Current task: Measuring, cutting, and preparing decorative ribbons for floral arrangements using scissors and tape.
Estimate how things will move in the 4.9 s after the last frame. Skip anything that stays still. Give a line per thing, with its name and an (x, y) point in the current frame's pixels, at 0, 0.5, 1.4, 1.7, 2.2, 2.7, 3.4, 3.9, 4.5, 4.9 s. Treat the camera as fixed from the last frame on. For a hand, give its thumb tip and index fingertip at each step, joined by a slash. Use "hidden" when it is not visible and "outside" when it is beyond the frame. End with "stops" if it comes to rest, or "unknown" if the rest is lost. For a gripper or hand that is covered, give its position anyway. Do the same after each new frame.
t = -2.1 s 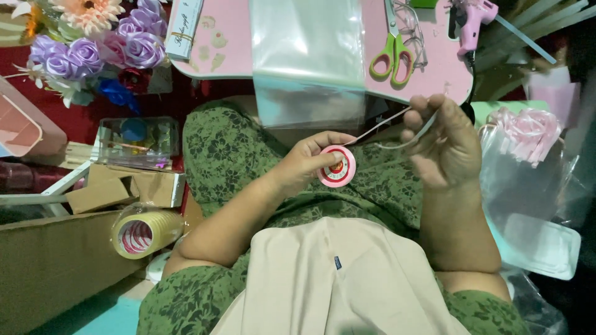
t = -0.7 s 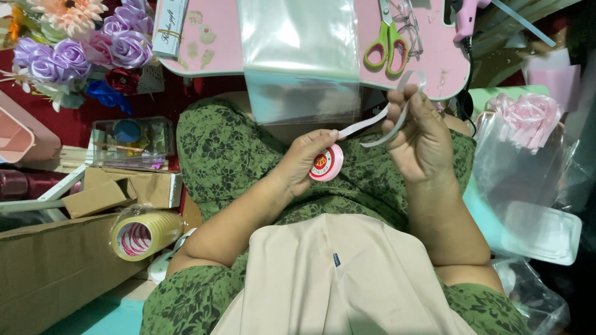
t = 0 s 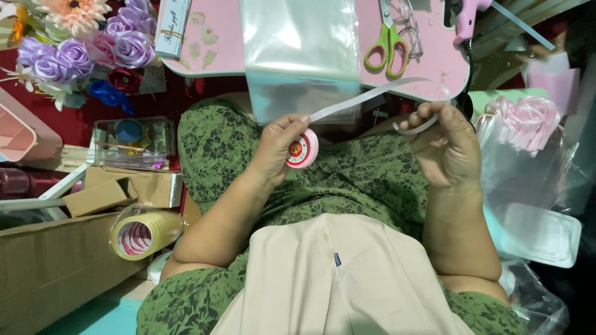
pink ribbon spool: (300, 149) (303, 156) (321, 171) (318, 170) (316, 168) (300, 158) (310, 169) (291, 158) (274, 143) (277, 141)
left hand: (306, 123)/(307, 125) (310, 130)/(313, 129) (335, 143)/(338, 145) (334, 144)/(337, 143) (333, 142)/(333, 140) (321, 139)/(321, 135) (337, 162)/(343, 163) (315, 147)/(321, 147) (295, 127)/(299, 124) (287, 111)/(288, 109)
right hand: (445, 111)/(432, 105) (439, 119)/(435, 111) (392, 114)/(392, 108) (391, 115)/(393, 108) (394, 114)/(394, 102) (444, 126)/(436, 98) (360, 151)/(334, 165) (355, 170)/(343, 177) (404, 121)/(405, 109) (394, 84)/(404, 58)

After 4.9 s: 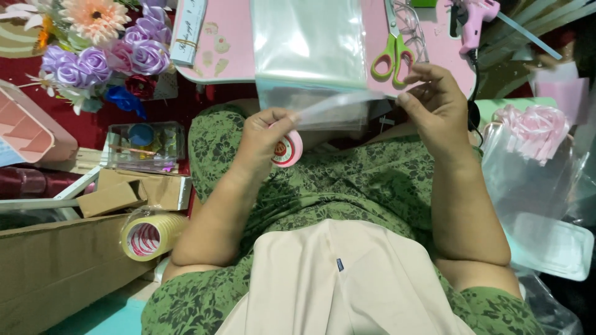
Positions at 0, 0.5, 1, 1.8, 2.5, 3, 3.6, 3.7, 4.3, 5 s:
pink ribbon spool: (285, 148) (304, 65) (320, 62) (314, 63) (317, 68) (322, 69) (330, 63) (330, 62) (327, 59) (338, 57)
left hand: (295, 119)/(296, 118) (291, 26)/(295, 26) (301, 34)/(303, 28) (282, 53)/(284, 55) (277, 76)/(281, 84) (280, 78)/(283, 87) (271, 80)/(274, 87) (265, 76)/(275, 85) (310, 80)/(304, 73) (312, 78)/(309, 80)
right hand: (400, 94)/(410, 70) (353, 100)/(355, 79) (321, 66)/(324, 47) (325, 65)/(315, 54) (331, 67)/(320, 58) (333, 64)/(321, 63) (324, 79)/(328, 57) (329, 75)/(330, 56) (322, 79)/(330, 55) (326, 78)/(338, 60)

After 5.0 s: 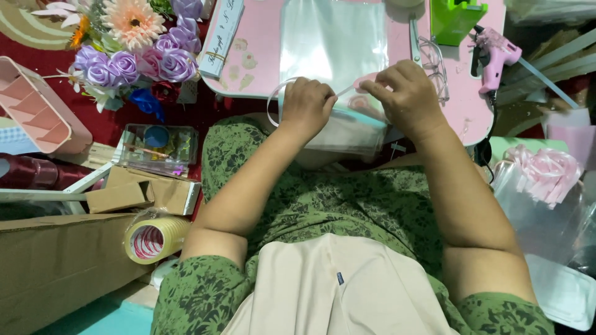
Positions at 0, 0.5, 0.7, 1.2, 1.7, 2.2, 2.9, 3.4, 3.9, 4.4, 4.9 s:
pink ribbon spool: (367, 84) (358, 92) stops
green-handled scissors: (415, 51) (415, 51) (415, 51) (413, 74) (415, 80) (415, 80) (412, 74) (407, 96) (356, 158) (334, 147) (324, 125)
left hand: (334, 98)/(331, 100) (326, 108)/(324, 107) (326, 107)/(326, 105) (329, 106)/(329, 105) (326, 103)/(325, 103) (323, 101)/(323, 102) (314, 92)/(316, 75) (315, 102)/(313, 90) (312, 91)/(312, 100) (311, 90)/(310, 90) (314, 91)/(314, 91)
right hand: (351, 101)/(364, 85) (358, 92)/(356, 90) (361, 99)/(358, 92) (422, 91)/(430, 94) (387, 142)/(367, 102) (365, 140)/(374, 117) (404, 93)/(430, 108) (413, 133)/(409, 128) (349, 191)/(351, 188) (341, 156)/(333, 175) (327, 131)/(320, 152)

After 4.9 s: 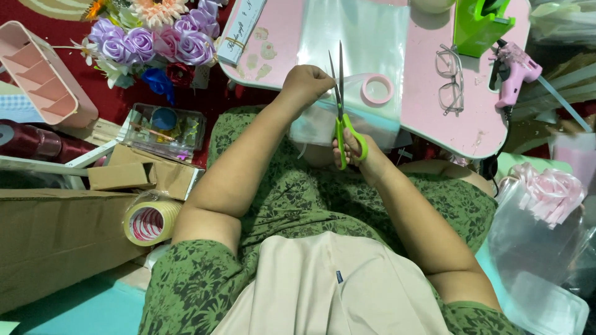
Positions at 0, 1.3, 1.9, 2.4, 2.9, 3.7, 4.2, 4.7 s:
green-handled scissors: (342, 118) (341, 114) (340, 113) (341, 113) (342, 110) (341, 111) (377, 126) (454, 102)
left hand: (332, 84)/(332, 85) (336, 85)/(329, 87) (335, 87)/(329, 89) (337, 85)/(331, 88) (336, 87)/(332, 89) (336, 87)/(333, 88) (324, 85)/(321, 83) (313, 114)/(316, 105)
right hand: (343, 125)/(333, 146) (335, 122)/(332, 140) (336, 123)/(333, 141) (338, 119)/(333, 139) (336, 120)/(333, 138) (334, 121)/(335, 140) (371, 153)/(380, 150) (444, 130)/(455, 138)

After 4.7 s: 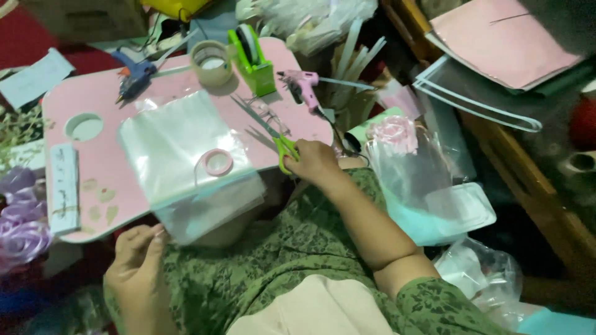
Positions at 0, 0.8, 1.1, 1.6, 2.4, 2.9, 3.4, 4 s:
pale pink ribbon strip: hidden (234, 247) (220, 226) (237, 218) (216, 192) (200, 155) (147, 108) (147, 95)
left hand: (160, 234)/(158, 226) (236, 239)/(228, 230) (179, 262)/(172, 255) (170, 258)/(172, 238) (142, 239)/(141, 225) (142, 188)/(126, 172) (138, 123)/(125, 106) (137, 134)/(133, 113)
right hand: (285, 160)/(299, 159) (256, 279)/(222, 240) (291, 223)/(279, 238) (307, 197)/(298, 209) (300, 186)/(286, 176) (267, 155)/(261, 133) (165, 105)/(166, 87) (172, 102)/(170, 91)

